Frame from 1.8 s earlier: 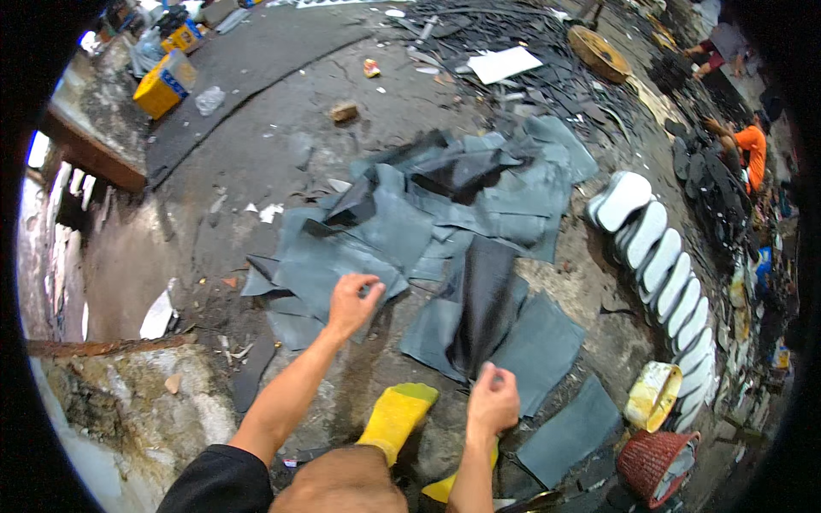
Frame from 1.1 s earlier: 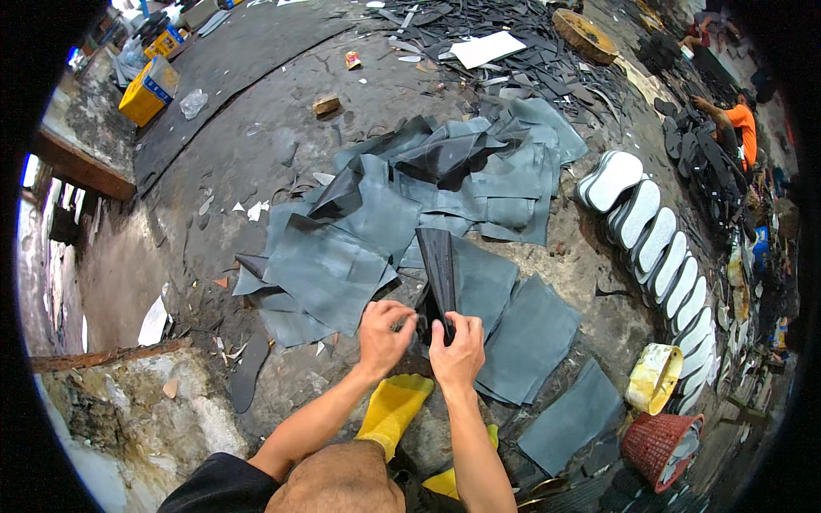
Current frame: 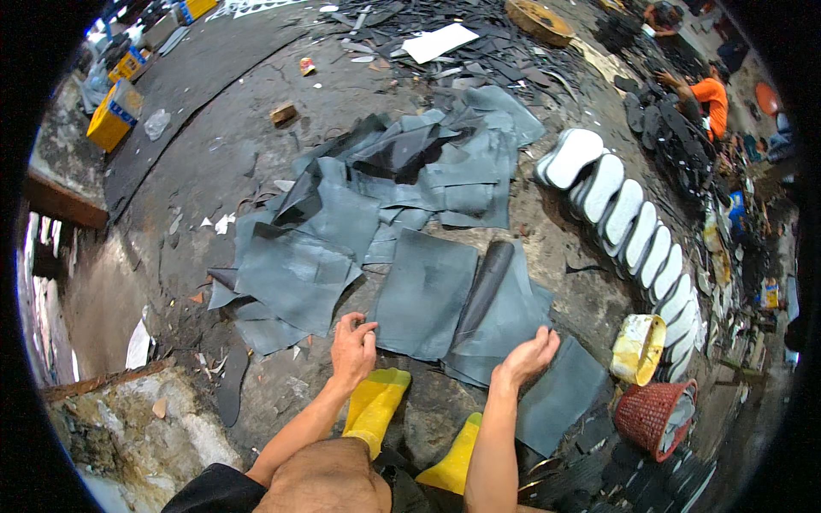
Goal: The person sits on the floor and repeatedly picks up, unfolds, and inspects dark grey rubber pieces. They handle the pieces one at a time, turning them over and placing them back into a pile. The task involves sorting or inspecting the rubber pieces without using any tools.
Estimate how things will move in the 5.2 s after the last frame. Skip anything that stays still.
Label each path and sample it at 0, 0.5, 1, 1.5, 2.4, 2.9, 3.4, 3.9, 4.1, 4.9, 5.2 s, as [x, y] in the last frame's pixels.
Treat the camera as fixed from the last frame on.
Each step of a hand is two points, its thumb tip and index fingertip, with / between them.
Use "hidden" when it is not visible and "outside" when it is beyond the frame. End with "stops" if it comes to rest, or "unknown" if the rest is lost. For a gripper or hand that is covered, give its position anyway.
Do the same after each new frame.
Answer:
dark grey rubber sheet: [498, 308] [514, 326] [506, 326] [506, 326] [506, 326] [506, 326] [506, 326] [506, 326] [506, 326] hidden hidden
dark grey rubber sheet: [295, 277] [295, 277] [295, 277] [288, 270] [199, 322] [178, 288] [271, 293] [459, 431] [494, 397] [510, 327] [510, 327]
left hand: [372, 334]/[374, 326] [507, 330]/[489, 293] [455, 316]/[467, 307] [327, 280]/[315, 292] [139, 321]/[143, 316] [117, 285]/[122, 274] [187, 298]/[200, 286] [366, 384]/[366, 398] [451, 319]/[438, 332] [391, 231]/[385, 229] [280, 229]/[254, 210]
right hand: [545, 329]/[543, 328] [543, 360]/[540, 357] [517, 381]/[519, 374] [533, 356]/[552, 353] [360, 277]/[361, 268] [308, 289]/[320, 258] [312, 359]/[341, 284] [514, 442]/[527, 436] [554, 376]/[566, 369] [555, 315]/[564, 305] [550, 313]/[556, 302]

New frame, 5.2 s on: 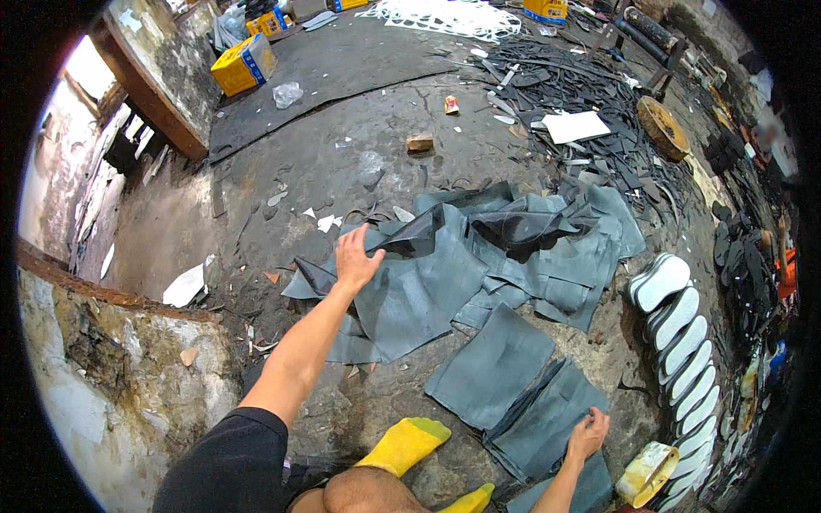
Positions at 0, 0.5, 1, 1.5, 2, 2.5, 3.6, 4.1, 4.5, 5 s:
dark grey rubber sheet: hidden hidden hidden hidden [410, 250] [411, 248] [170, 217] [361, 325] [428, 389] [534, 352]
dark grey rubber sheet: hidden hidden hidden hidden hidden hidden [396, 327] [392, 377] stops
dark grey rubber sheet: [408, 235] [421, 220] [402, 242] [376, 242] [370, 234] stops
left hand: [382, 252]/[364, 223] [392, 217]/[394, 227] [371, 211]/[377, 220] [349, 229]/[354, 209] [358, 256]/[361, 244] [342, 241]/[356, 235] [211, 197]/[240, 169] [389, 284]/[442, 282] [443, 379]/[469, 365] [499, 293]/[503, 253]
right hand: [588, 418]/[597, 410] [511, 342]/[518, 331] [450, 256]/[458, 256] [469, 271]/[471, 267] [379, 297]/[395, 286] [387, 269]/[405, 261] [317, 325]/[334, 312] [343, 399]/[349, 387] [516, 378]/[522, 373] [579, 400]/[593, 391]

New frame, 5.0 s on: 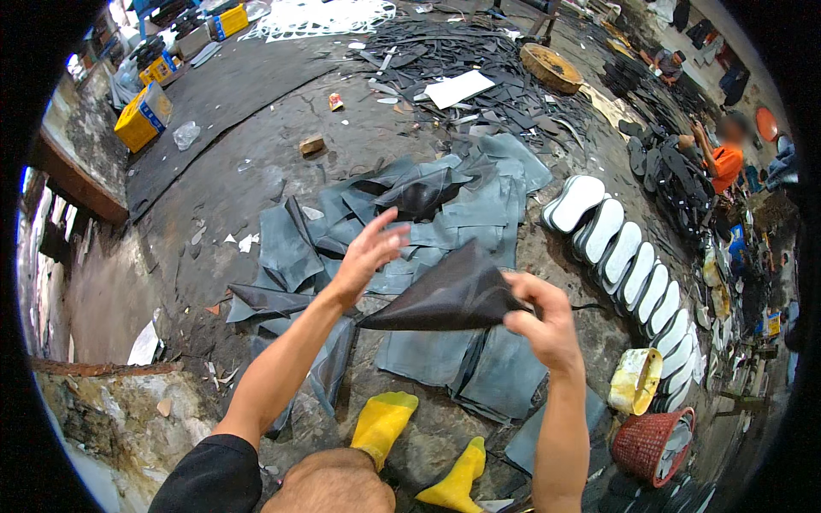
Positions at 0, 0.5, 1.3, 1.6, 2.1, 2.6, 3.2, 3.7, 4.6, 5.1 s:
dark grey rubber sheet: [452, 292] [471, 280] [437, 330] [436, 328] [437, 332] [435, 331] [435, 315] [435, 315] hidden hidden
dark grey rubber sheet: [331, 359] [331, 359] [331, 359] [331, 359] [331, 359] [298, 329] [335, 345] [451, 290] [440, 327] [440, 327]
dark grey rubber sheet: [272, 378] [272, 378] [272, 378] [272, 378] [272, 378] [272, 378] [272, 378] [272, 378] [272, 371] [306, 375]
left hand: [403, 251]/[401, 216] [424, 300]/[442, 290] [412, 359]/[435, 303] [414, 359]/[430, 294] [427, 291]/[417, 283] [343, 361]/[319, 325] [322, 377]/[326, 326] [396, 315]/[405, 304] [272, 385]/[256, 373] [277, 366]/[324, 369]
right hand: [509, 322]/[521, 310] [500, 327]/[507, 322] [454, 333]/[465, 320] [467, 308]/[483, 312] [472, 304]/[476, 292] [476, 295]/[486, 285] [404, 302]/[369, 298] [466, 351]/[467, 339] [433, 370]/[442, 359] [339, 361]/[352, 331]

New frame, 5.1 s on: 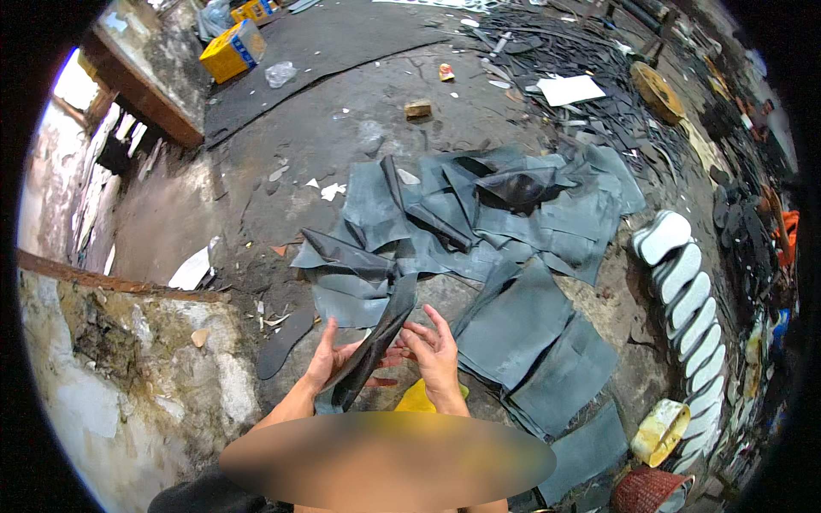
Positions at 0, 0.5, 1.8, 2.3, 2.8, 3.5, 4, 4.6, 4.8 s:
dark grey rubber sheet: [375, 344] [392, 334] [383, 356] [363, 349] [364, 345] [385, 356] [411, 342] stops
dark grey rubber sheet: [344, 255] [344, 255] [344, 255] [344, 255] [344, 255] [344, 255] [336, 230] [320, 232] [329, 244]
left hand: [340, 325]/[387, 338] [382, 342]/[395, 340] [349, 330]/[349, 320] [334, 330]/[346, 319] [333, 342]/[324, 320] [299, 310]/[310, 313] [308, 241]/[300, 235] [319, 208]/[330, 178] [327, 217]/[344, 181]
right hand: [407, 335]/[426, 307] [414, 356]/[408, 336] [430, 358]/[433, 347] [420, 364]/[429, 358] [387, 370]/[397, 360] [422, 389]/[425, 368] [424, 356]/[435, 334] [380, 310]/[379, 298] [383, 329]/[389, 324]

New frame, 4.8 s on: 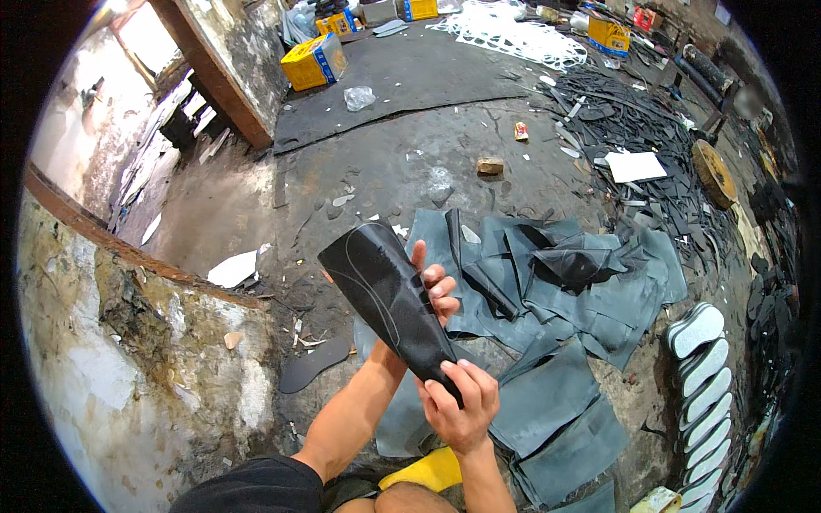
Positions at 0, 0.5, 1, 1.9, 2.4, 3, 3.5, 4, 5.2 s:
dark grey rubber sheet: [391, 298] [448, 301] [502, 378] [560, 447] [559, 442] [569, 451] [586, 450] stops
dark grey rubber sheet: [573, 264] [573, 264] [573, 264] [573, 264] [573, 264] [573, 264] [581, 269] [603, 264] [421, 408]
left hand: [393, 269]/[417, 239] [415, 286]/[432, 283] [498, 372]/[495, 357] [554, 436]/[605, 424] [542, 458]/[586, 427] [578, 441]/[601, 417] [557, 271]/[571, 249] [580, 238]/[592, 235] [364, 428]/[372, 429]
right hand: [423, 385]/[432, 385] [486, 382]/[506, 374] [519, 421]/[535, 406] [566, 475]/[604, 465] [607, 459]/[604, 474] [637, 446]/[650, 442] [610, 370]/[620, 358] [588, 301]/[602, 292] [455, 387]/[461, 386]

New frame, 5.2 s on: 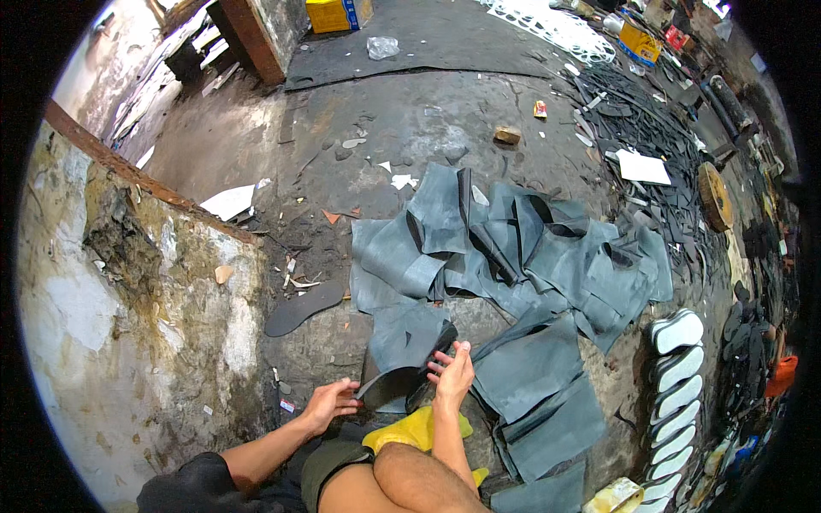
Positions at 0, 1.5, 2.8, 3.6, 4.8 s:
dark grey rubber sheet: [413, 362] [408, 335] [376, 340] stops
dark grey rubber sheet: [391, 256] [391, 256] [432, 224] [500, 368] [587, 417]
left hand: [351, 378]/[358, 381] [377, 337]/[381, 317] [432, 190]/[431, 158] [419, 432]/[458, 436] [560, 365]/[566, 355]
right hand: [450, 344]/[454, 344] [458, 376]/[451, 340] [490, 305]/[479, 295] [540, 330]/[532, 289] [606, 445]/[626, 434]

